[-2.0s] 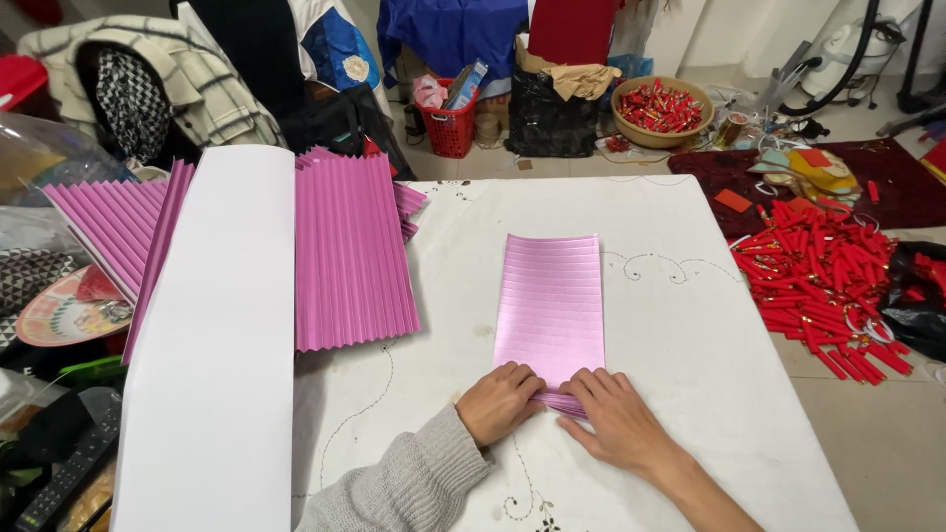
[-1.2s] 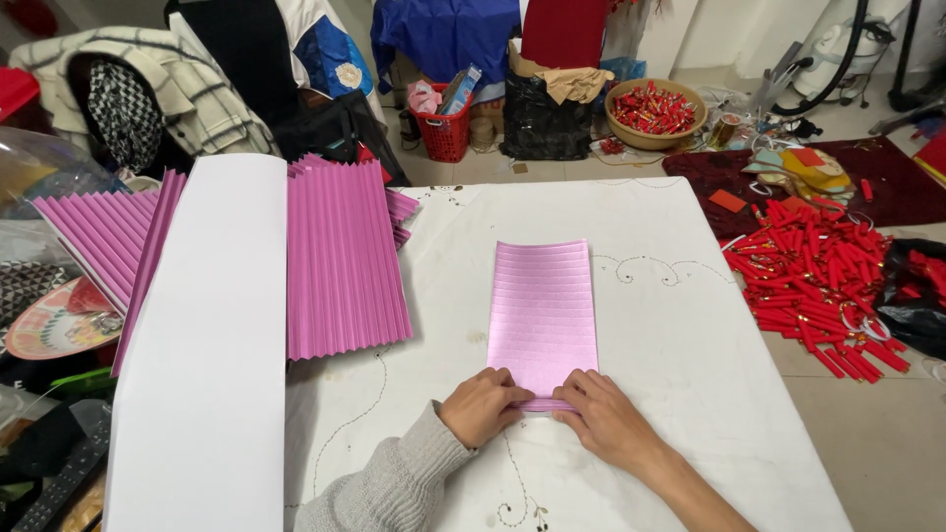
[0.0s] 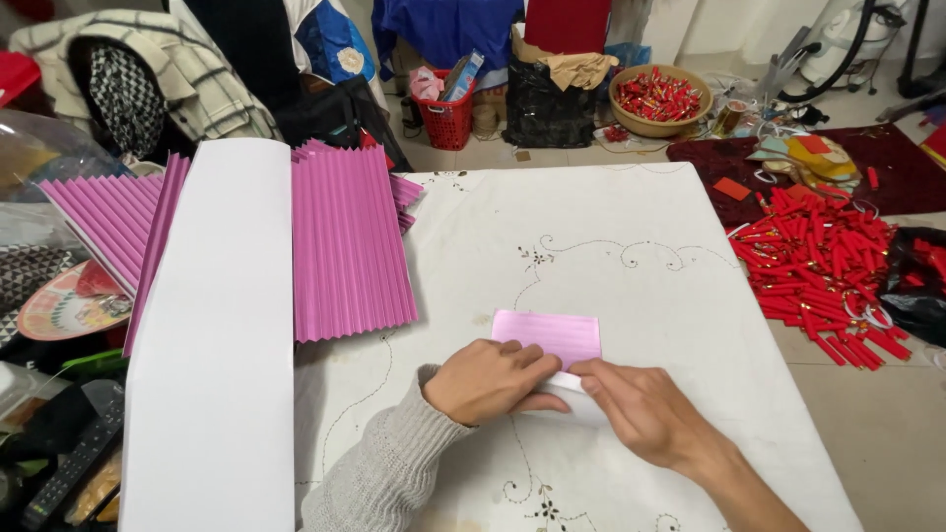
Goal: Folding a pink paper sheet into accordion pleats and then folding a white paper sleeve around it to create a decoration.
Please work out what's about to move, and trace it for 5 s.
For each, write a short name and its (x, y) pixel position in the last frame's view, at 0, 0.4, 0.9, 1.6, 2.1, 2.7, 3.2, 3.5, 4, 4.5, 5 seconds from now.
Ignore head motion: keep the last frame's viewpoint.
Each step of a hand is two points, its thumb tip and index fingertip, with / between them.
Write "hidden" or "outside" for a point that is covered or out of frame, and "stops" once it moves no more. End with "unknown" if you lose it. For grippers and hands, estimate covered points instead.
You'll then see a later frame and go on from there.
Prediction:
partly pleated pink and white paper sheet: (550, 364) (564, 383) (545, 369) (557, 354) (551, 364) (551, 347) (540, 338) (546, 353) (563, 355) (581, 376) (599, 394)
left hand: (565, 410)/(540, 371) (560, 413)/(543, 349) (560, 412)/(525, 380) (568, 404)/(526, 389) (569, 411)/(540, 385) (558, 395)/(543, 379) (533, 379)/(507, 371) (536, 389)/(517, 373) (582, 390)/(571, 336) (574, 364)/(572, 328) (582, 388)/(589, 355)
right hand: (590, 383)/(566, 369) (591, 370)/(565, 365) (570, 419)/(559, 369) (579, 410)/(578, 377) (579, 408)/(577, 374) (577, 402)/(579, 378) (589, 386)/(592, 344) (589, 392)/(587, 358) (589, 388)/(591, 354) (604, 364)/(620, 314) (597, 377)/(632, 337)

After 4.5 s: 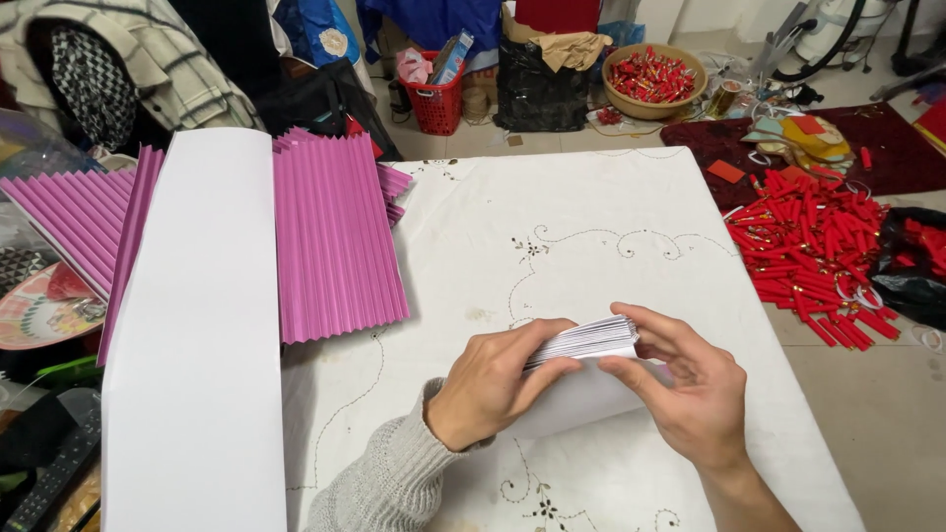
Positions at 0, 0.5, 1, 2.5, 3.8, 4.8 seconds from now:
partly pleated pink and white paper sheet: (581, 377) (600, 397) (604, 416) (607, 420) (606, 437) (617, 438)
left hand: (574, 366)/(571, 327) (582, 391)/(589, 354) (584, 391)/(590, 363) (582, 354)/(595, 361) (586, 375)/(555, 391) (597, 385)/(595, 380)
right hand: (604, 363)/(621, 311) (599, 379)/(635, 337) (597, 393)/(635, 342) (629, 335)/(613, 313) (601, 368)/(589, 329) (619, 380)/(609, 350)

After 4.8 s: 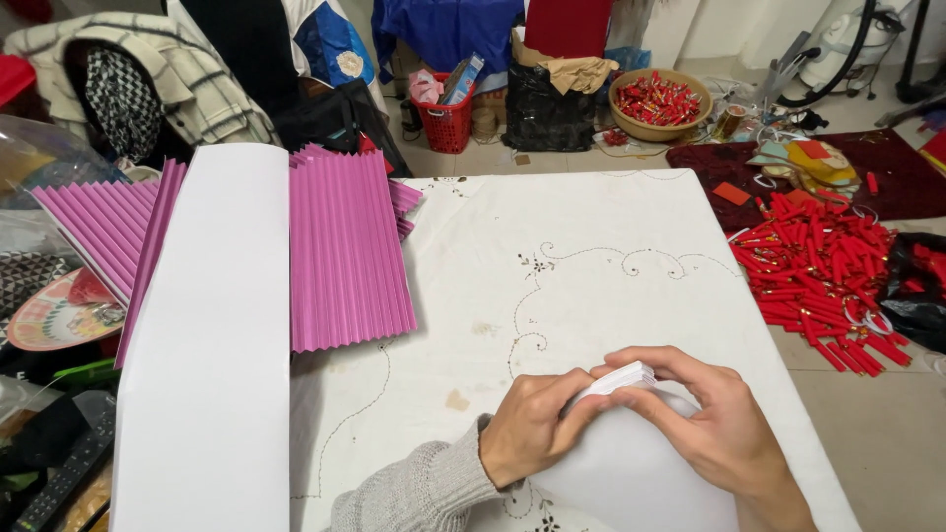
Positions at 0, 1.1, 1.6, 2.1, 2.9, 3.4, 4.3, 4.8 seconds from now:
partly pleated pink and white paper sheet: (621, 451) (658, 445) (666, 444) (669, 444) (633, 421) (519, 273) (528, 256) (526, 264)
left hand: (602, 397)/(600, 393) (615, 417)/(611, 409) (606, 425)/(618, 401) (606, 442)/(629, 409) (592, 399)/(599, 386) (493, 309)/(478, 291) (566, 353)/(561, 325) (510, 324)/(555, 347)
right hand: (623, 394)/(613, 363) (684, 385)/(683, 362) (687, 381)/(690, 358) (705, 372)/(702, 347) (615, 359)/(624, 309) (600, 341)/(608, 348) (591, 340)/(597, 372) (586, 333)/(592, 371)

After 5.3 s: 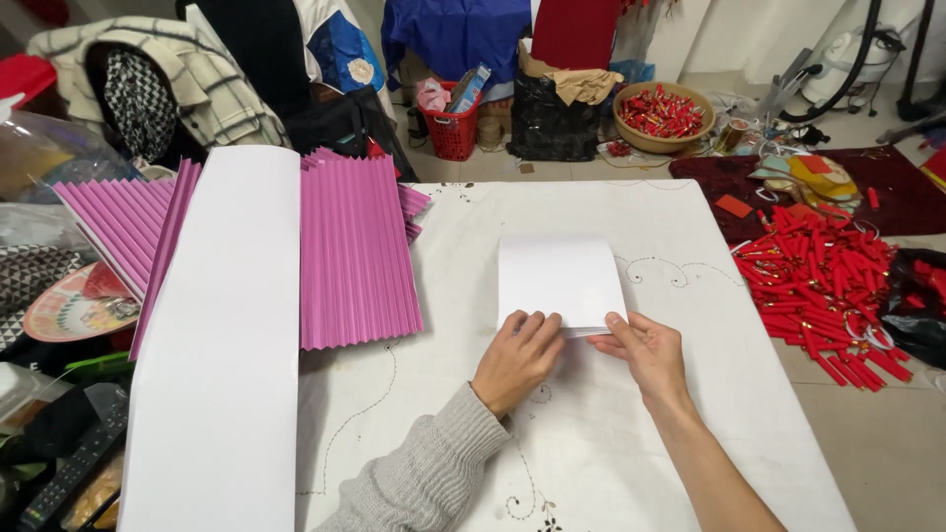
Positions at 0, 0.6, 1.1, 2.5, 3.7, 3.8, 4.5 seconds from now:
left hand: (559, 347)/(559, 338) (543, 348)/(547, 345) (545, 350)/(547, 343) (549, 362)/(548, 348) (552, 364)/(547, 353) (549, 362)/(539, 348) (547, 363)/(546, 352)
right hand: (610, 315)/(609, 312) (595, 333)/(595, 337) (575, 361)/(572, 343) (574, 361)/(569, 351) (573, 363)/(568, 356) (572, 363)/(569, 354) (572, 357)/(565, 348)

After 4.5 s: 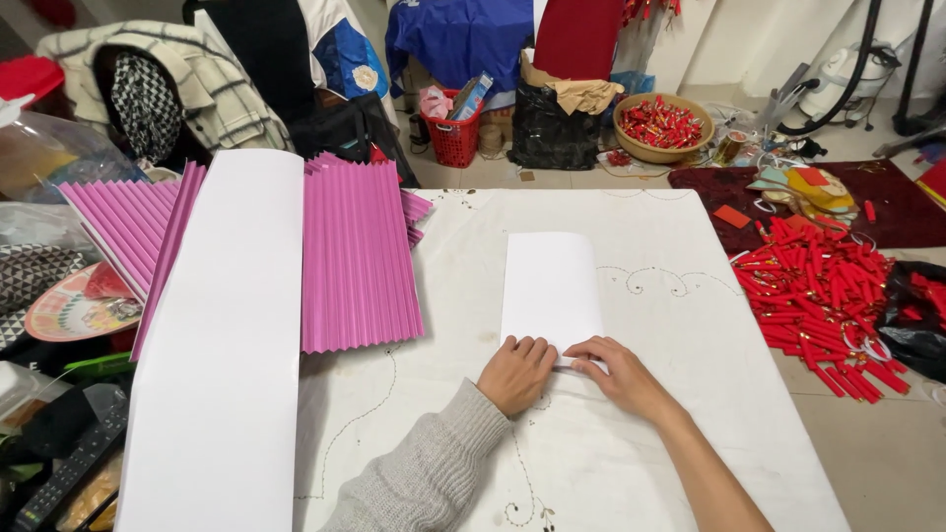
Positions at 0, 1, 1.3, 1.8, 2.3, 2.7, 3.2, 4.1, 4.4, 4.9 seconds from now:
left hand: (547, 370)/(546, 360) (549, 365)/(538, 354) (546, 366)/(533, 354) (549, 360)/(545, 345) stops

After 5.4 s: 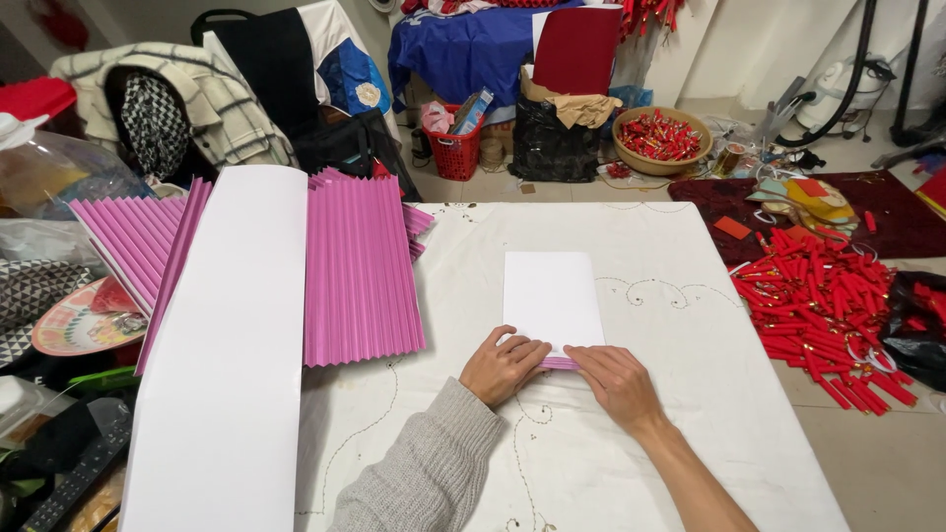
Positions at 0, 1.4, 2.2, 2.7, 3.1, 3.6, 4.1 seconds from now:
left hand: (546, 365)/(550, 347) (546, 370)/(547, 349) (546, 369)/(549, 350) (537, 356)/(545, 359) (541, 373)/(554, 349) (532, 367)/(549, 342) (534, 344)/(546, 327)
right hand: (577, 368)/(565, 355) (577, 371)/(564, 357) (575, 370)/(566, 360) (568, 373)/(562, 357) (588, 364)/(568, 351) (588, 363)/(569, 350) (605, 345)/(591, 322)

